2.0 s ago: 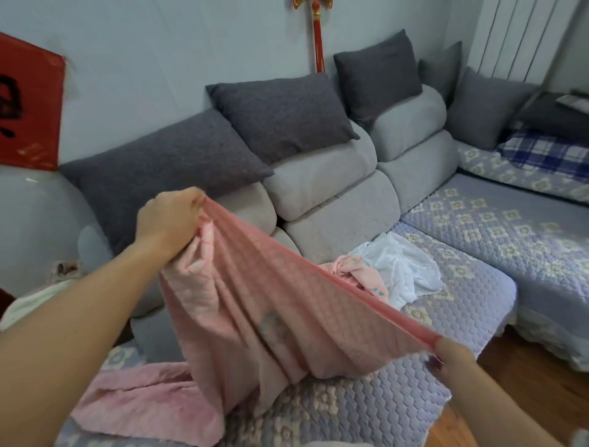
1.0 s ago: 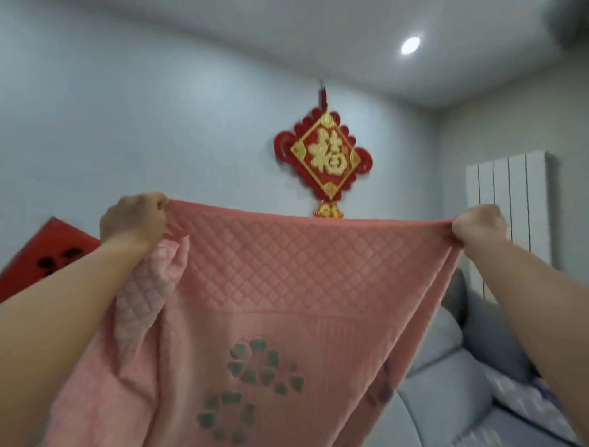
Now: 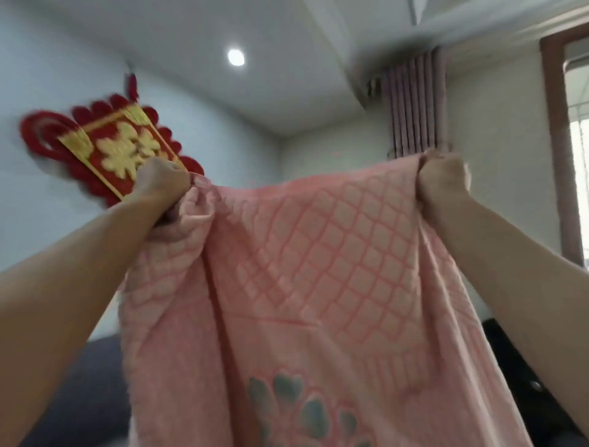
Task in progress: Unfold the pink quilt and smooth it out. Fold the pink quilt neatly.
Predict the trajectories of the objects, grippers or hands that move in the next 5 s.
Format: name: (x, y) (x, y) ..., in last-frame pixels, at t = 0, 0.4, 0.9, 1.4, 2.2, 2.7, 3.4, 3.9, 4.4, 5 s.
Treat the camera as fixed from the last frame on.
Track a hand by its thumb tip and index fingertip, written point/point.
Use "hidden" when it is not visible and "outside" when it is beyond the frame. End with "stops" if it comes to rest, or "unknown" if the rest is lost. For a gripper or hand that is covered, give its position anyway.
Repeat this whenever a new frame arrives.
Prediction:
pink floral quilt: (313, 341) (366, 281) (357, 315) outside outside outside outside outside outside outside
left hand: (185, 174)/(187, 188) (275, 194)/(274, 196) (271, 213)/(270, 218) outside outside outside outside outside outside outside
right hand: (429, 150)/(424, 167) (465, 189)/(467, 190) (550, 203)/(539, 196) outside outside unknown

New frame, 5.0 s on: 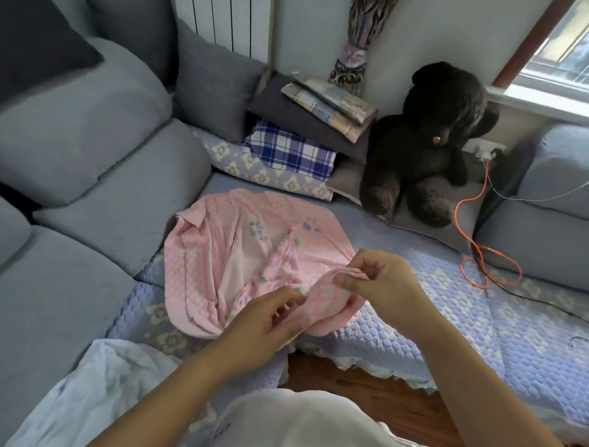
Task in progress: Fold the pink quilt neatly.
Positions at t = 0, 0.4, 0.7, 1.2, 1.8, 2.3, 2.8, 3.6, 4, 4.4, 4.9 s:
pink floral quilt: (267, 258) (254, 262) (254, 262) (259, 267) (260, 268) (269, 268) (278, 270) (297, 273) (342, 292) (396, 264) (418, 186)
left hand: (309, 320)/(311, 309) (290, 308)/(302, 312) (297, 316)/(300, 318) (272, 336)/(278, 330) (253, 333)/(263, 312) (252, 347)/(270, 318) (229, 324)/(232, 326) (212, 312)/(199, 328) (312, 242)/(309, 256) (375, 212)/(372, 217) (373, 188)/(362, 189)
right hand: (335, 280)/(348, 283) (323, 293)/(317, 288) (318, 293)/(327, 294) (351, 254)/(359, 277) (371, 247)/(358, 261) (410, 243)/(402, 265) (439, 211)/(427, 236) (458, 137)/(449, 154) (315, 259)/(281, 226) (365, 217)/(358, 222) (418, 59)/(410, 48)

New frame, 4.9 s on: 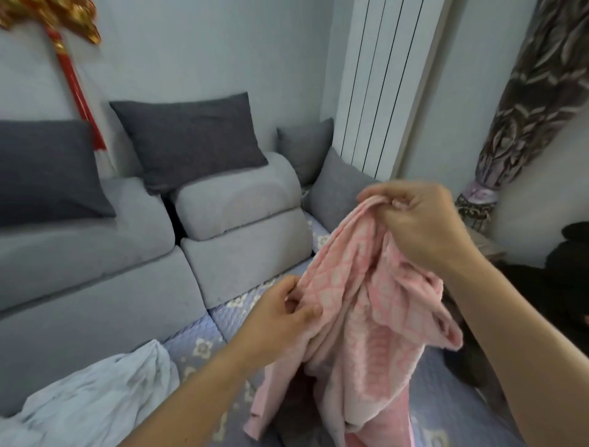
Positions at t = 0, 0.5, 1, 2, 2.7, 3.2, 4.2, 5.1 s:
pink floral quilt: (359, 327) (380, 258) (350, 234) (327, 276) (304, 312) (340, 174) (307, 336) (313, 349)
left hand: (322, 308)/(310, 303) (322, 258)/(316, 259) (288, 267)/(292, 269) (240, 251)/(235, 263) (214, 259)/(208, 269) (246, 62)/(238, 79) (271, 407)/(276, 392) outside/(247, 438)
right hand: (382, 207)/(358, 197) (403, 44)/(392, 54) (401, 17)/(388, 25) (421, 127)/(407, 124) (373, 278)/(366, 284) (552, 71)/(540, 55) (318, 377)/(324, 383) (400, 351)/(397, 360)

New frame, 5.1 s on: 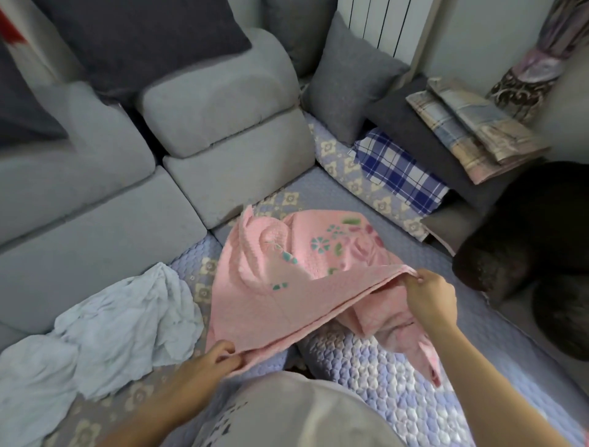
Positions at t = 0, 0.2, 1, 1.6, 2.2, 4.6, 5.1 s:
pink floral quilt: (313, 277) (310, 287) (313, 278) (314, 285) (305, 320) outside (255, 3)
left hand: (228, 373)/(250, 359) (253, 401)/(247, 406) (212, 333)/(217, 319) (177, 340)/(187, 336) (155, 427)/(156, 424) unknown
right hand: (410, 275)/(406, 284) (403, 282)/(399, 292) (418, 283)/(413, 291) (415, 320)/(405, 317) (395, 415)/(382, 396) unknown

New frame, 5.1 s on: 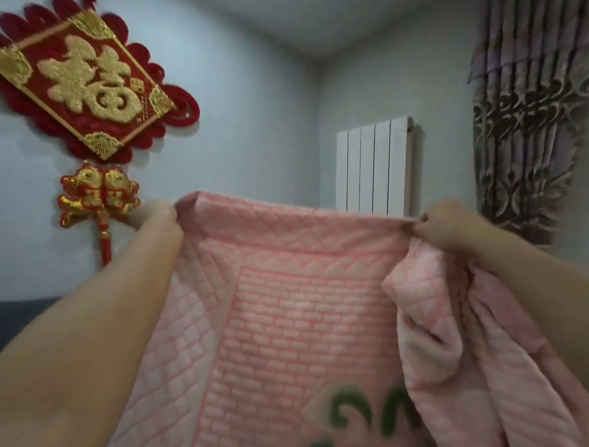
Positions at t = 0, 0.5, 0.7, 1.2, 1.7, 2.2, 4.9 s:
pink floral quilt: (322, 341) (337, 310) (312, 346) outside outside outside outside
left hand: (164, 217)/(161, 220) (187, 189)/(180, 184) (132, 258)/(130, 250) outside outside outside outside
right hand: (409, 227)/(427, 239) (442, 207)/(447, 218) (423, 268)/(447, 289) outside outside outside outside

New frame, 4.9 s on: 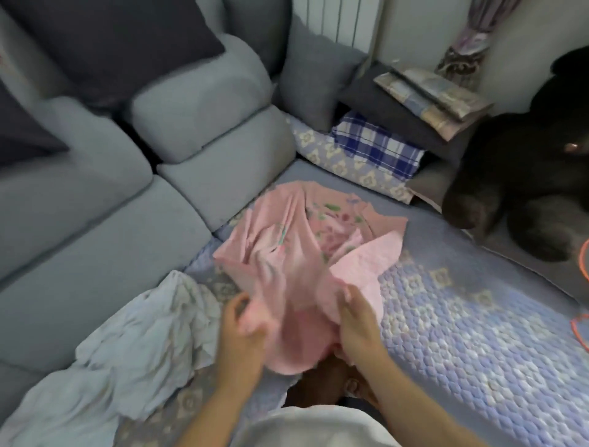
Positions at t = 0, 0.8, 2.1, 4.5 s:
pink floral quilt: (308, 258) (293, 276) (305, 271) (308, 245)
left hand: (269, 326)/(260, 292) (277, 338)/(263, 368) (305, 338)/(314, 343) (193, 104)/(200, 102)
right hand: (341, 296)/(333, 286) (312, 340)/(314, 354) (303, 371)/(292, 363) (456, 330)/(455, 327)

